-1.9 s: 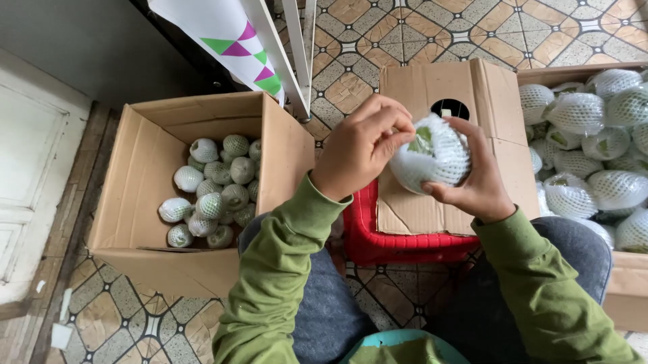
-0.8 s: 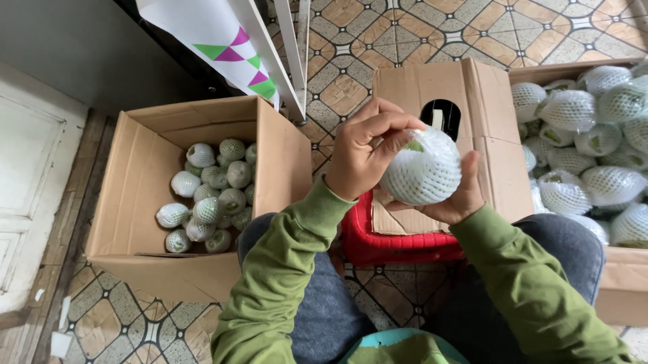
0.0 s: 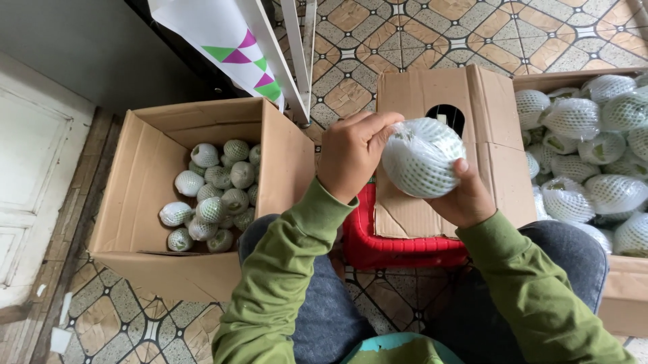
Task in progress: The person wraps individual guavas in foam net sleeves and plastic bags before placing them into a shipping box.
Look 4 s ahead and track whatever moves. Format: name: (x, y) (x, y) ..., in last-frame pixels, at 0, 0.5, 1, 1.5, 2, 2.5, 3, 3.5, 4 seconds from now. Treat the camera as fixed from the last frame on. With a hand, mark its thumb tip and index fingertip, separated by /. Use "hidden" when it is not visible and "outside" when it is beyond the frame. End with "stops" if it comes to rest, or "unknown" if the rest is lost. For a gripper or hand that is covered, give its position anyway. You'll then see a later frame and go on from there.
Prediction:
guava in white foam net and clear plastic bag: (423, 158) (432, 165) (422, 171) (424, 181) (425, 193) (437, 177) (425, 191) (427, 194) (432, 171)
left hand: (394, 126)/(403, 119) (394, 113)/(411, 104) (395, 112)/(406, 105) (431, 142)/(437, 137) (431, 149)/(439, 140) (416, 142)/(424, 131) (433, 155)/(439, 147) (428, 151)/(433, 142) (414, 129)/(413, 114)
right hand: (462, 158)/(416, 134) (505, 157)/(425, 126) (495, 140)/(400, 135) (479, 146)/(424, 135) (495, 153)/(444, 137) (493, 153)/(430, 137) (487, 163)/(412, 147) (494, 155)/(406, 141) (511, 157)/(408, 147)

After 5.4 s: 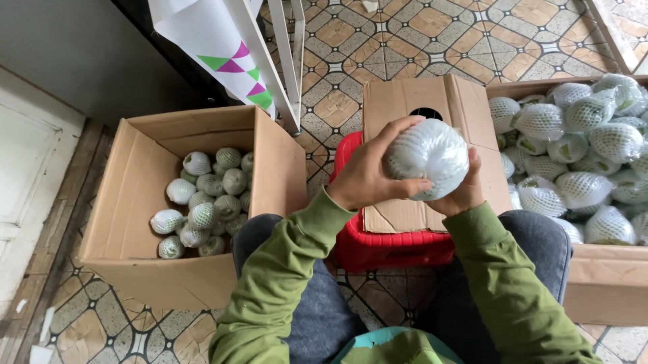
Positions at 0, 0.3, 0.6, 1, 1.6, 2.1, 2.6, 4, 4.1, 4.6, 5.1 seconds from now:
guava in white foam net and clear plastic bag: (426, 159) (406, 146) (376, 117) (408, 94) (412, 99) (408, 104) (427, 119) (430, 114) (428, 111) (413, 106) (425, 101)
left hand: (434, 190)/(426, 113) (398, 146)/(391, 118) (361, 107)/(357, 102) (393, 96)/(384, 88) (403, 106)/(389, 89) (405, 108)/(389, 85) (432, 125)/(412, 89) (414, 112)/(409, 86) (409, 109)/(405, 79) (371, 93)/(388, 77) (407, 100)/(407, 89)
right hand: (481, 143)/(415, 133) (467, 126)/(442, 141) (413, 157)/(414, 165) (416, 160)/(418, 165) (412, 193)/(405, 197) (433, 190)/(425, 200) (443, 122)/(455, 143) (433, 128)/(474, 146) (444, 119)/(477, 142) (443, 159)/(442, 166) (420, 160)/(424, 165)

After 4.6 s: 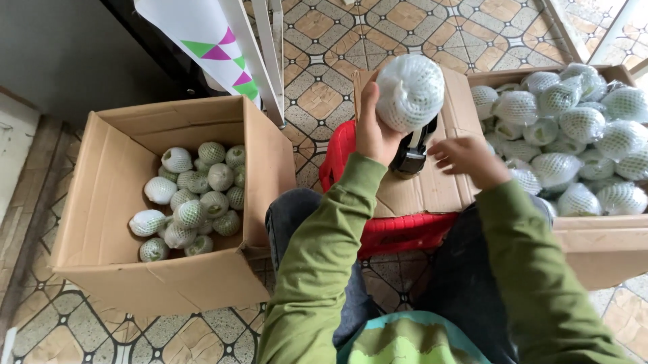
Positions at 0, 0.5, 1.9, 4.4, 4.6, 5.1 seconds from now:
guava in white foam net and clear plastic bag: (409, 92) (415, 89) (406, 94) (415, 84) (405, 81) (442, 94)
left hand: (370, 79)/(382, 65) (400, 87)/(397, 78) (384, 94)/(384, 86) (411, 97)/(381, 60) (411, 99)/(369, 57) (453, 117)/(431, 51)
right hand: (434, 145)/(433, 152) (411, 147)/(413, 152) (410, 189)/(409, 196) (510, 303)/(526, 315) (471, 210)/(457, 141) (485, 93)/(434, 75)

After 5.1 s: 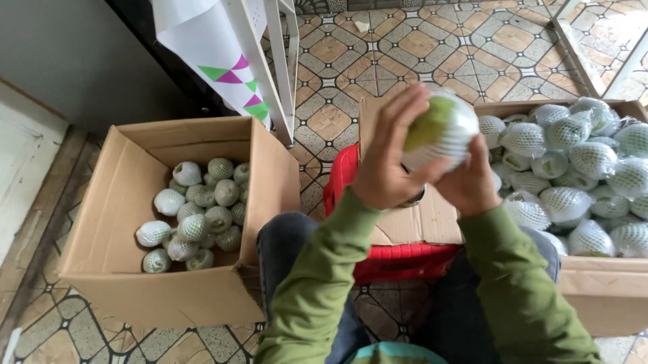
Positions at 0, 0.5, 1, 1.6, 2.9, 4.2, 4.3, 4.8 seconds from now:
guava in white foam net and clear plastic bag: (438, 131) (445, 150) (462, 143) (472, 133) (464, 148) (464, 141) (463, 140) (457, 145)
left hand: (448, 156)/(425, 94) (453, 116)/(453, 115) (472, 138)/(469, 124) (475, 153)/(470, 148) (460, 118)/(460, 107) (426, 138)/(440, 139) (434, 150)/(448, 142) (456, 155)/(450, 154)
right hand: (483, 132)/(433, 111) (496, 136)/(439, 131) (502, 131)/(445, 122) (510, 132)/(460, 121) (505, 133)/(453, 124) (497, 141)/(460, 123) (497, 136)/(454, 121) (495, 134)/(447, 123)

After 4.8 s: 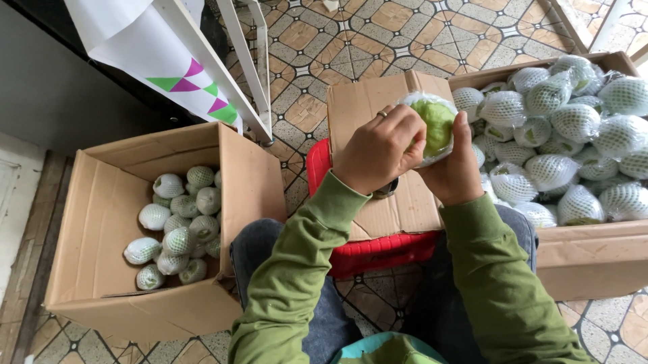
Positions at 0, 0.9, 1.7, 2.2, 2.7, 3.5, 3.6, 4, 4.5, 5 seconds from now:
guava in white foam net and clear plastic bag: (426, 128) (419, 125) (401, 151) (404, 154) (426, 151) (412, 177) (398, 175) (386, 161) (392, 156) (386, 154)
left hand: (424, 140)/(418, 139) (410, 121)/(401, 126) (399, 163)/(394, 159) (421, 127)/(409, 130) (443, 132)/(436, 133) (432, 144)/(425, 145) (422, 147)/(416, 146) (399, 111)/(400, 108) (409, 117)/(412, 120) (398, 113)/(399, 114)
right hand: (465, 112)/(415, 105) (437, 133)/(443, 113) (429, 160)/(418, 119) (407, 178)/(430, 127) (476, 136)/(416, 121) (432, 151)/(416, 139) (418, 150)/(415, 153) (399, 127)/(395, 128) (416, 122)/(413, 104) (401, 138)/(421, 128)

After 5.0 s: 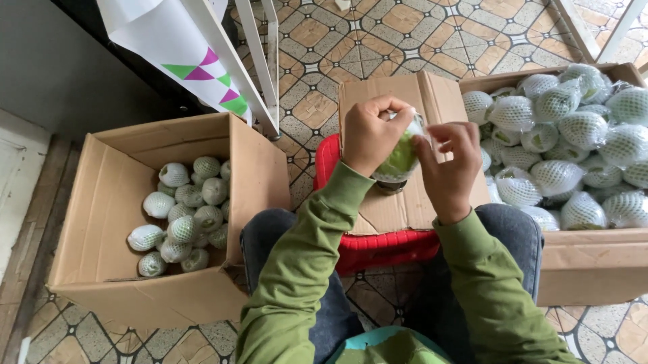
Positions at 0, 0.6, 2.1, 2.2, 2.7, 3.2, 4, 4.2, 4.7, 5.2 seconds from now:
guava in white foam net and clear plastic bag: (397, 150) (386, 154) (414, 134) (420, 131) (430, 131) (426, 142) (450, 136) (448, 137) (452, 122) (448, 123)
left hand: (411, 110)/(411, 111) (393, 121)/(401, 113) (394, 104)/(396, 87) (391, 114)/(385, 81) (381, 98)/(386, 100) (407, 125)/(410, 100) (416, 124)/(405, 77) (410, 120)/(411, 112) (425, 130)/(432, 118) (423, 128)/(412, 136)
right hand: (412, 134)/(433, 125) (402, 112)/(403, 115) (450, 134)/(407, 117) (454, 141)/(417, 108) (450, 156)/(444, 100) (441, 172)/(444, 101) (487, 153)/(464, 95) (477, 154)/(457, 96) (459, 150)/(473, 94) (460, 150)/(476, 98)

